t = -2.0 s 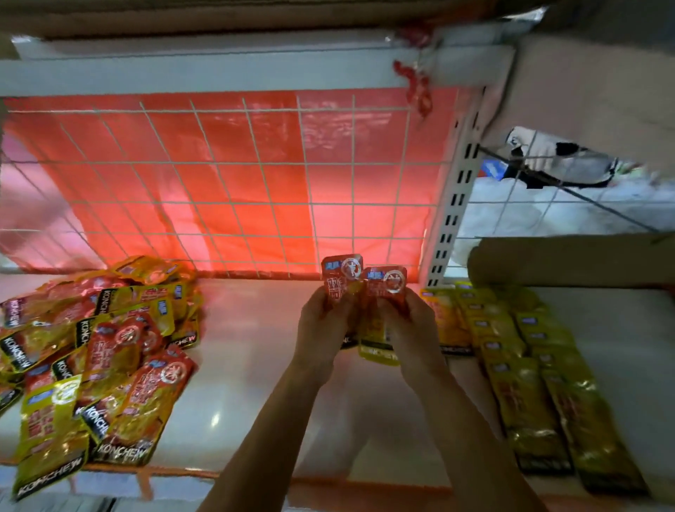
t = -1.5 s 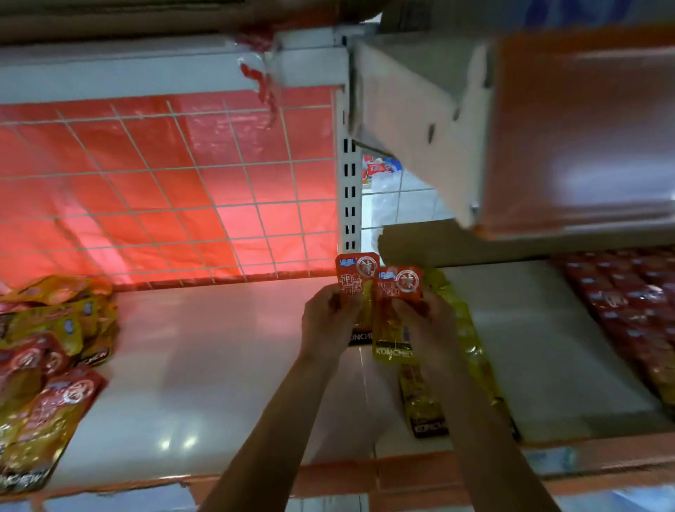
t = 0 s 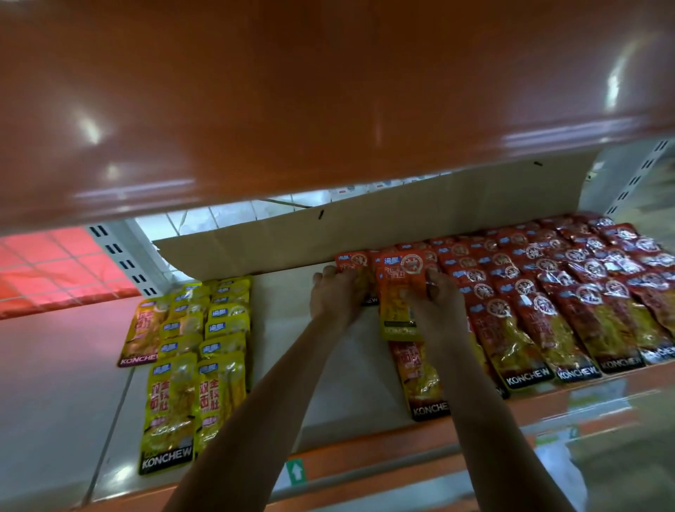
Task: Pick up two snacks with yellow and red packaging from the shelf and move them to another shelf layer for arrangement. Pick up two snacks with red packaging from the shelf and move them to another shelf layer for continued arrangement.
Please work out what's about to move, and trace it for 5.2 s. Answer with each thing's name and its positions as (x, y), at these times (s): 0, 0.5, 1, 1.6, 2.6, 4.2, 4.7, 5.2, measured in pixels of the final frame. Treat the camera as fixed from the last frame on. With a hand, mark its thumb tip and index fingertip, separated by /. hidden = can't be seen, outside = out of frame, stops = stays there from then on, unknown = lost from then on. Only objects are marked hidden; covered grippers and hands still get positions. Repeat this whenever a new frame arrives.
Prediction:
red snack packet: (356, 277) (351, 262) (351, 262) (351, 262) (351, 262) hidden (360, 274) (349, 259)
red snack packet: (402, 293) (383, 286) (357, 293) (362, 294) (343, 301) hidden hidden (358, 284)
left hand: (363, 284)/(359, 275) (377, 279)/(365, 258) (355, 287)/(338, 263) (361, 288)/(348, 272) (203, 333)/(203, 313) (326, 281)/(326, 273) (359, 278)/(350, 285) (342, 275)/(327, 260)
right hand: (401, 288)/(410, 273) (390, 279)/(393, 261) (359, 331)/(353, 304) (359, 336)/(355, 313) (218, 353)/(212, 329) unknown

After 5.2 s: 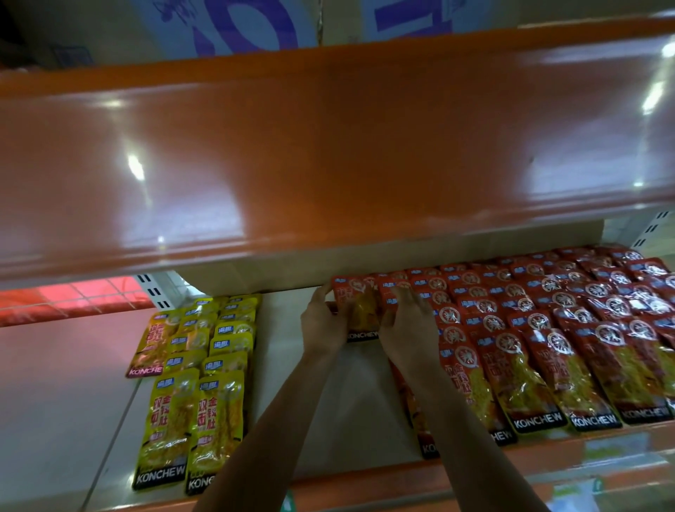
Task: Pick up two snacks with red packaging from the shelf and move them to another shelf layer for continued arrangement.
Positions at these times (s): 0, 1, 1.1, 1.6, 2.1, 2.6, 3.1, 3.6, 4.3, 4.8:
yellow snack packet: hidden hidden hidden outside outside outside outside outside (135, 361) (150, 362)
red snack packet: outside outside outside outside outside outside outside (8, 379) (191, 354) (221, 348)
left hand: (348, 298)/(334, 282) (315, 305)/(309, 291) (280, 313)/(274, 295) (34, 363)/(9, 342) outside outside outside outside (129, 344)/(129, 340) (143, 344)/(133, 336)
right hand: (391, 311)/(396, 288) (325, 322)/(330, 297) (290, 326)/(296, 297) (52, 382)/(55, 348) outside outside outside outside/(18, 344) (184, 343)/(208, 318) (217, 338)/(236, 315)

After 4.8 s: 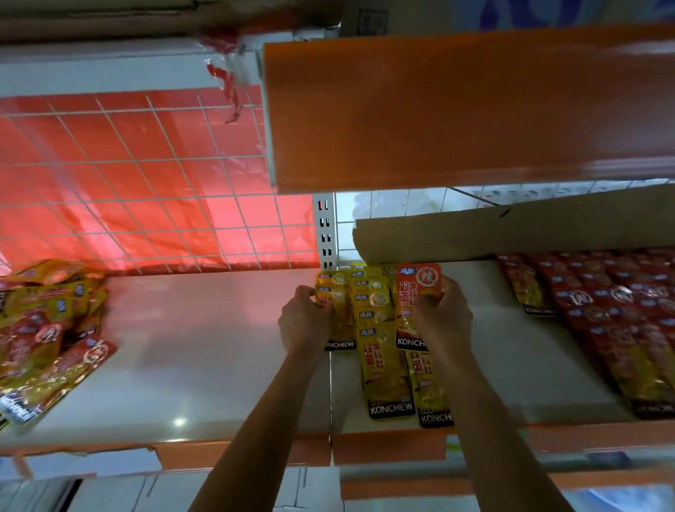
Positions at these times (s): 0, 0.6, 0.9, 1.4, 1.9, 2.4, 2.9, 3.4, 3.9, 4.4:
red snack packet: (417, 306) (456, 304) (508, 306) (543, 310) (541, 311) (544, 309) (545, 296) stops
red snack packet: (58, 378) (58, 378) (58, 378) (58, 378) (58, 378) (58, 378) (58, 378) (58, 378) (58, 378) (82, 357)
left hand: (328, 298)/(312, 290) (423, 281)/(415, 274) (506, 302)/(486, 270) (546, 299)/(531, 277) (542, 305)/(519, 286) (547, 301)/(520, 283) (493, 292)/(485, 272) (305, 303)/(292, 283) (140, 332)/(119, 317) (43, 355)/(1, 358)
right hand: (425, 295)/(431, 277) (464, 290)/(470, 272) (519, 293)/(524, 275) (584, 319)/(580, 300) (583, 317)/(581, 296) (580, 317)/(579, 298) (507, 304)/(503, 280) (318, 320)/(315, 295) (161, 343)/(166, 331) (52, 372)/(44, 358)

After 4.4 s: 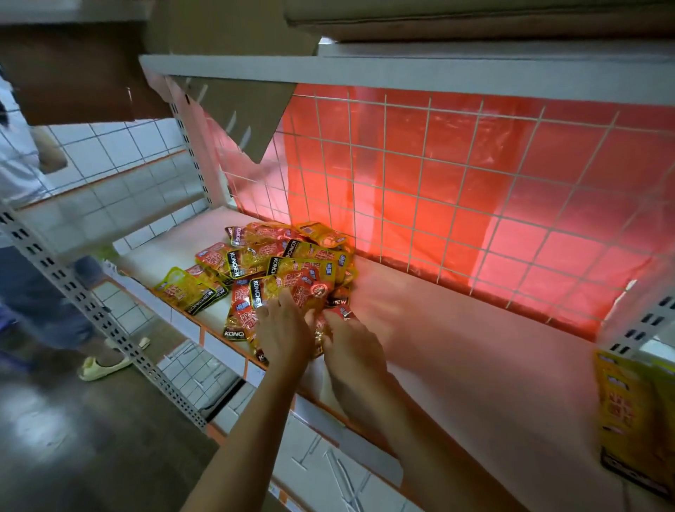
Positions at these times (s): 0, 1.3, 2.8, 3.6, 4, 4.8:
red snack packet: (303, 300) (500, 338) outside outside stops
red snack packet: (331, 320) (542, 360) outside outside outside outside
left hand: (313, 307)/(288, 296) (508, 328)/(496, 323) outside outside outside outside
right hand: (325, 329)/(319, 312) (555, 359)/(556, 358) outside outside outside outside

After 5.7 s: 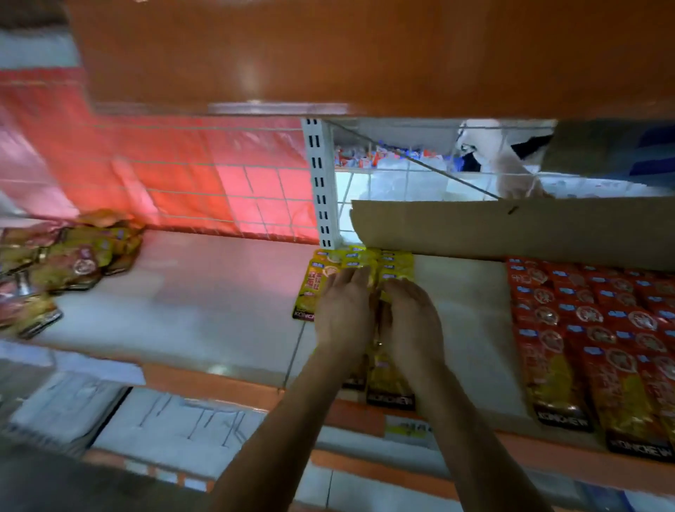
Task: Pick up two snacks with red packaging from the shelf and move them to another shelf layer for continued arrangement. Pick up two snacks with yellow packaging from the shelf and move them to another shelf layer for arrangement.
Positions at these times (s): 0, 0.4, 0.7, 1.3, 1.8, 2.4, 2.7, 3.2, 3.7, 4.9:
red snack packet: (63, 270) (63, 270) (63, 270) (76, 261) (85, 251) (180, 243) (250, 248) (357, 279) (381, 292) (500, 345)
yellow snack packet: hidden hidden hidden hidden hidden (175, 256) (241, 258) (297, 289) (311, 311) (310, 311)
left hand: (373, 292)/(367, 269) (233, 272)/(221, 251) (149, 270)/(133, 251) (73, 275)/(53, 259) (79, 262)/(62, 252) (185, 243)/(180, 242) (241, 257)/(240, 248) (289, 289)/(296, 278) (304, 304)/(303, 285) (494, 353)/(480, 302)
right hand: (386, 311)/(383, 292) (237, 291)/(241, 272) (157, 287)/(164, 273) (92, 253)/(107, 254) (112, 247)/(103, 243) (195, 230)/(205, 231) (243, 243)/(262, 241) (358, 260)/(373, 255) (382, 270)/(396, 269) (519, 315)/(520, 298)

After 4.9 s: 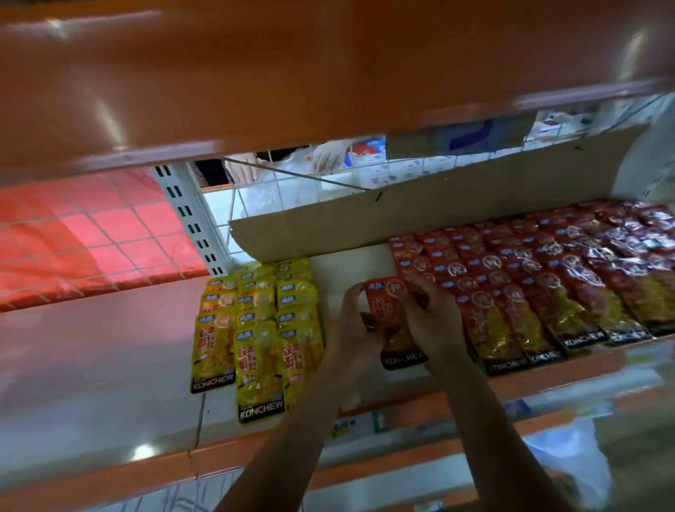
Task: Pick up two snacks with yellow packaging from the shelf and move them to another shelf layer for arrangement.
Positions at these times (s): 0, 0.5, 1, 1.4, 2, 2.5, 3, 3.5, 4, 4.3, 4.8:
red snack packet: (394, 321) (441, 340) (444, 339) (444, 340) (442, 343) hidden hidden hidden hidden hidden hidden
yellow snack packet: outside outside outside outside outside outside outside outside outside outside (21, 351)
yellow snack packet: hidden hidden hidden hidden hidden hidden hidden outside outside outside (79, 341)
left hand: (394, 328)/(373, 287) (444, 338)/(409, 295) (454, 331)/(413, 297) (426, 322)/(410, 307) (312, 313)/(309, 290) (118, 332)/(114, 312) outside outside outside outside outside
right hand: (404, 289)/(403, 273) (473, 293)/(465, 273) (468, 304)/(459, 283) (460, 307)/(453, 286) (329, 313)/(324, 292) (136, 340)/(133, 314) outside outside outside outside (91, 303)/(101, 299)

